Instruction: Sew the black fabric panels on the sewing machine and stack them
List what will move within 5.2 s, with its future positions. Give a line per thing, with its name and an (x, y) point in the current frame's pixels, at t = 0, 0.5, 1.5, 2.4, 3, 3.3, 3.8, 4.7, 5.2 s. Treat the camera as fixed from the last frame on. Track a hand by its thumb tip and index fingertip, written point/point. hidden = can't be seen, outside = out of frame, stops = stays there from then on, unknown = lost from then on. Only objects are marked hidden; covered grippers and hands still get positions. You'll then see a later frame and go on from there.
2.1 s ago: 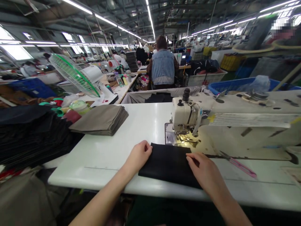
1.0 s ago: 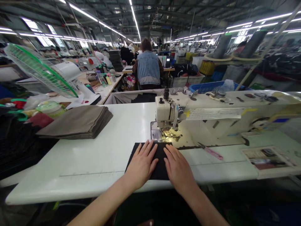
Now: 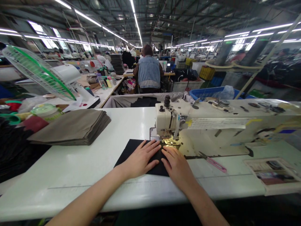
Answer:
black fabric panel with olive reverse: (144, 157) (144, 157) (145, 132) (136, 138) (140, 152) (148, 163) (146, 163) (145, 157) (147, 144)
left hand: (158, 162)/(163, 146) (157, 163)/(164, 151) (157, 148)/(162, 142) (145, 147)/(151, 139) (130, 147)/(138, 134) (141, 168)/(149, 153) (160, 166)/(162, 149) (157, 168)/(165, 155) (156, 166)/(165, 158)
right hand: (164, 158)/(161, 150) (166, 162)/(161, 154) (166, 150)/(162, 148) (172, 163)/(169, 157) (172, 161)/(169, 157) (149, 161)/(147, 150) (166, 164)/(162, 154) (167, 169)/(162, 159) (167, 165)/(163, 160)

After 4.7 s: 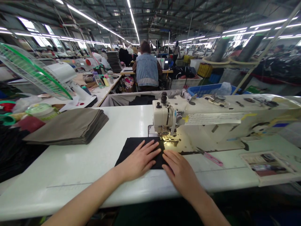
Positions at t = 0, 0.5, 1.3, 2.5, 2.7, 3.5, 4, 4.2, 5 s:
black fabric panel with olive reverse: (142, 153) (144, 140) (137, 126) outside stops
black fabric panel with olive reverse: (67, 124) (67, 124) (67, 124) (56, 129) (57, 128) (141, 161) (145, 163) (147, 158) (150, 162)
left hand: (156, 164)/(163, 152) (154, 163)/(164, 155) (153, 144)/(159, 138) (86, 132)/(83, 129) (85, 130)/(83, 129) (146, 195)/(150, 198) (132, 153)/(130, 157) (138, 149)/(133, 155) (136, 154)/(132, 158)
right hand: (165, 165)/(161, 156) (166, 161)/(161, 157) (166, 156)/(162, 150) (164, 169)/(164, 157) (165, 169)/(165, 157) (159, 196)/(146, 175) (168, 159)/(167, 160) (166, 153)/(166, 142) (169, 157)/(165, 156)

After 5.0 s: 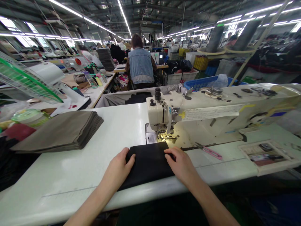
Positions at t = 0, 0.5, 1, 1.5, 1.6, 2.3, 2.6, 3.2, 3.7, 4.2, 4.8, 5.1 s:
black fabric panel with olive reverse: (148, 163) (146, 165) (143, 170) (145, 170) (142, 171) (138, 156) (137, 154) (138, 153) (137, 137) (135, 129) (131, 136) (129, 133)
left hand: (134, 154)/(130, 158) (131, 153)/(128, 158) (129, 157)/(127, 161) (142, 161)/(147, 156) (147, 163)/(150, 151) (157, 160)/(159, 143) (157, 159)/(159, 142) (155, 172)/(165, 162) (155, 158)/(161, 149) (153, 144)/(158, 137) (144, 144)/(149, 135) (131, 132)/(133, 131)
right hand: (168, 155)/(164, 154) (166, 155)/(164, 155) (167, 160)/(164, 157) (159, 158)/(152, 151) (157, 160)/(152, 151) (161, 154)/(157, 147) (161, 153)/(157, 146) (167, 168)/(161, 161) (162, 151)/(160, 148) (162, 149)/(160, 144) (169, 161)/(168, 154) (170, 161)/(168, 154)

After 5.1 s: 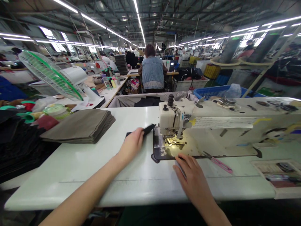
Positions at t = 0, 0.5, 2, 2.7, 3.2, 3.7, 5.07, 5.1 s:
black fabric panel with olive reverse: hidden (150, 157) (152, 154) (152, 137) (150, 128) (147, 128) outside outside
left hand: (140, 133)/(143, 132) (138, 161)/(148, 152) (160, 161)/(166, 147) (161, 161)/(168, 152) (161, 147)/(166, 141) (161, 147)/(165, 139) (94, 128)/(90, 132) (93, 127)/(89, 131)
right hand: (176, 165)/(175, 159) (171, 159)/(168, 156) (170, 165)/(165, 155) (170, 157)/(167, 153) (170, 152)/(168, 147) (172, 159)/(170, 150) (172, 170)/(171, 158) (172, 170)/(171, 158)

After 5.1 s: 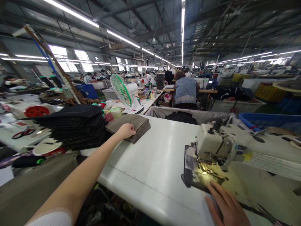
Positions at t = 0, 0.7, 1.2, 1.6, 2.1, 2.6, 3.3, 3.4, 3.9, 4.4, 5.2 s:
black fabric panel with olive reverse: (127, 124) (150, 138) (196, 199) (190, 177) (193, 183) (193, 182) (189, 183) (187, 184) (187, 184) (186, 184) (192, 187)
left hand: (137, 128)/(134, 130) (159, 165)/(161, 167) (161, 223)/outside (176, 158)/(170, 165) (172, 167)/(169, 169) (172, 167)/(169, 169) (166, 160)/(164, 165) (165, 161)/(164, 166) (165, 163)/(164, 167) (165, 164)/(166, 164) (184, 184)/(187, 168)
right hand: (206, 200)/(206, 185) (196, 207)/(195, 184) outside (207, 178)/(206, 172) (210, 186)/(204, 182) (210, 186)/(205, 181) (210, 184)/(204, 182) (210, 185)/(204, 182) (210, 185)/(204, 183) (210, 186)/(205, 182) (207, 199)/(201, 181)

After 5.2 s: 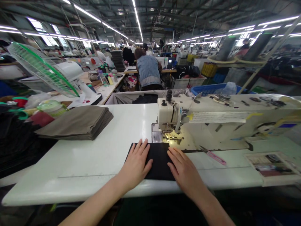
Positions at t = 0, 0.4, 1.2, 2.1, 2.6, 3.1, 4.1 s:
black fabric panel with olive reverse: (154, 161) (147, 151) (146, 149) (144, 132) (143, 127) (143, 126) (144, 149)
left hand: (152, 160)/(154, 146) (160, 157)/(162, 141) (159, 156)/(162, 141) (159, 152)/(164, 144) (158, 143)/(163, 136) (156, 143)/(160, 132) (136, 154)/(146, 146)
right hand: (170, 162)/(165, 151) (166, 153)/(162, 144) (167, 153)/(163, 145) (167, 148)/(162, 144) (168, 151)/(164, 145) (169, 152)/(164, 146) (174, 152)/(168, 150)

